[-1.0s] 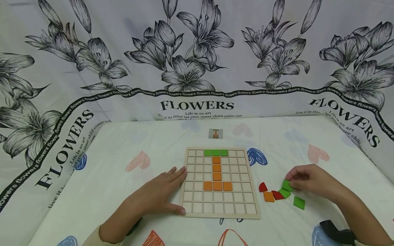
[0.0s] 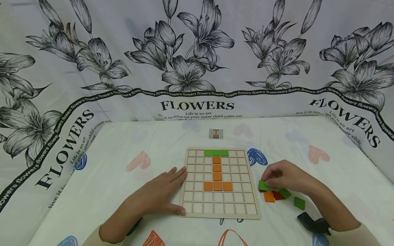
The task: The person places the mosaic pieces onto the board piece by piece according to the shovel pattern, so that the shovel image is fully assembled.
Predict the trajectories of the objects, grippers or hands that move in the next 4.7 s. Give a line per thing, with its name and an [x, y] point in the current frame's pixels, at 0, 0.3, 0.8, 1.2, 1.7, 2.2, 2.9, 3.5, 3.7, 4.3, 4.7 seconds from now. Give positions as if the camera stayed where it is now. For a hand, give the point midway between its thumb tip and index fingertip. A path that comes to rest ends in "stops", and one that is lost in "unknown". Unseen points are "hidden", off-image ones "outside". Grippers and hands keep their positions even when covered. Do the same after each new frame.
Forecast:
green square tile: [263, 185] [257, 186] [246, 187] [237, 187] [227, 189] [220, 191] [210, 193] [208, 196] stops
right hand: [260, 185] [254, 185] [243, 185] [233, 186] [224, 188] [216, 190] [206, 191] [205, 197] [205, 198] [230, 196] [263, 195]

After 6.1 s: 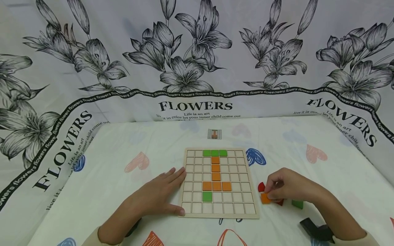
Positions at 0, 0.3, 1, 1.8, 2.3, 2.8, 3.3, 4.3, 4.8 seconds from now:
orange square tile: [266, 198] [263, 197] [250, 194] [236, 192] [226, 192] [220, 194] [217, 196] stops
right hand: [263, 198] [261, 197] [248, 193] [233, 191] [224, 191] [217, 193] [215, 197] [260, 185] [277, 195]

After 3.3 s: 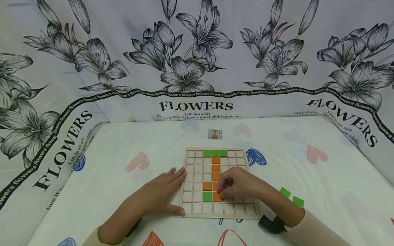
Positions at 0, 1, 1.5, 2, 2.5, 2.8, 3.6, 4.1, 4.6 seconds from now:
green square tile: [285, 193] [285, 193] [285, 192] [287, 193] [286, 193] [279, 188] [259, 187] [246, 187] [235, 188]
right hand: [215, 197] [260, 185] [278, 195] [282, 197] [283, 192] [277, 188] [257, 187] [245, 186] [233, 187]

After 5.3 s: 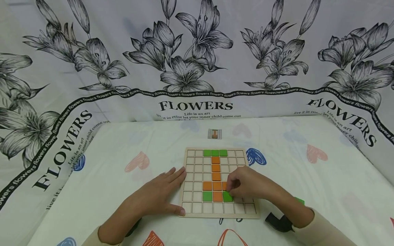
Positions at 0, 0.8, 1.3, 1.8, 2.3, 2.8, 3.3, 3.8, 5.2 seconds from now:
red quarter-circle tile: [262, 188] [262, 188] [264, 186] [258, 186] [256, 189] [243, 188] [230, 193] [218, 197] [205, 206]
right hand: [225, 195] [245, 183] [256, 190] [254, 189] [252, 188] [239, 187] [227, 191] [214, 196] [200, 212]

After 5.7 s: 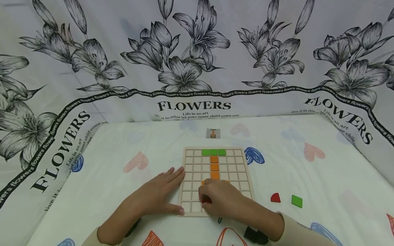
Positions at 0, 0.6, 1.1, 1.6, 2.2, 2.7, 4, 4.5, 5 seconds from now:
green square tile: [297, 201] [297, 201] [297, 201] [297, 201] [297, 201] hidden [295, 200] [282, 196] [273, 195]
right hand: [199, 207] [204, 214] [202, 213] [202, 210] [210, 210] [251, 196] [290, 199] [280, 195] [270, 195]

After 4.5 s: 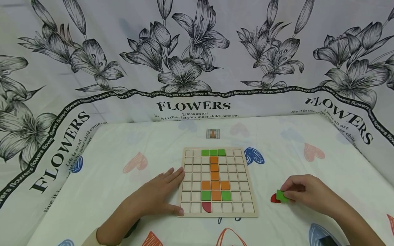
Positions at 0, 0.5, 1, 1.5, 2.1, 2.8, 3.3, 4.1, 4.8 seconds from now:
green square tile: [282, 196] [273, 195] [262, 195] [251, 196] [238, 202] [224, 205] [218, 207] stops
right hand: [279, 196] [270, 195] [258, 194] [249, 194] [236, 200] [222, 202] [216, 208] [215, 211] [264, 201]

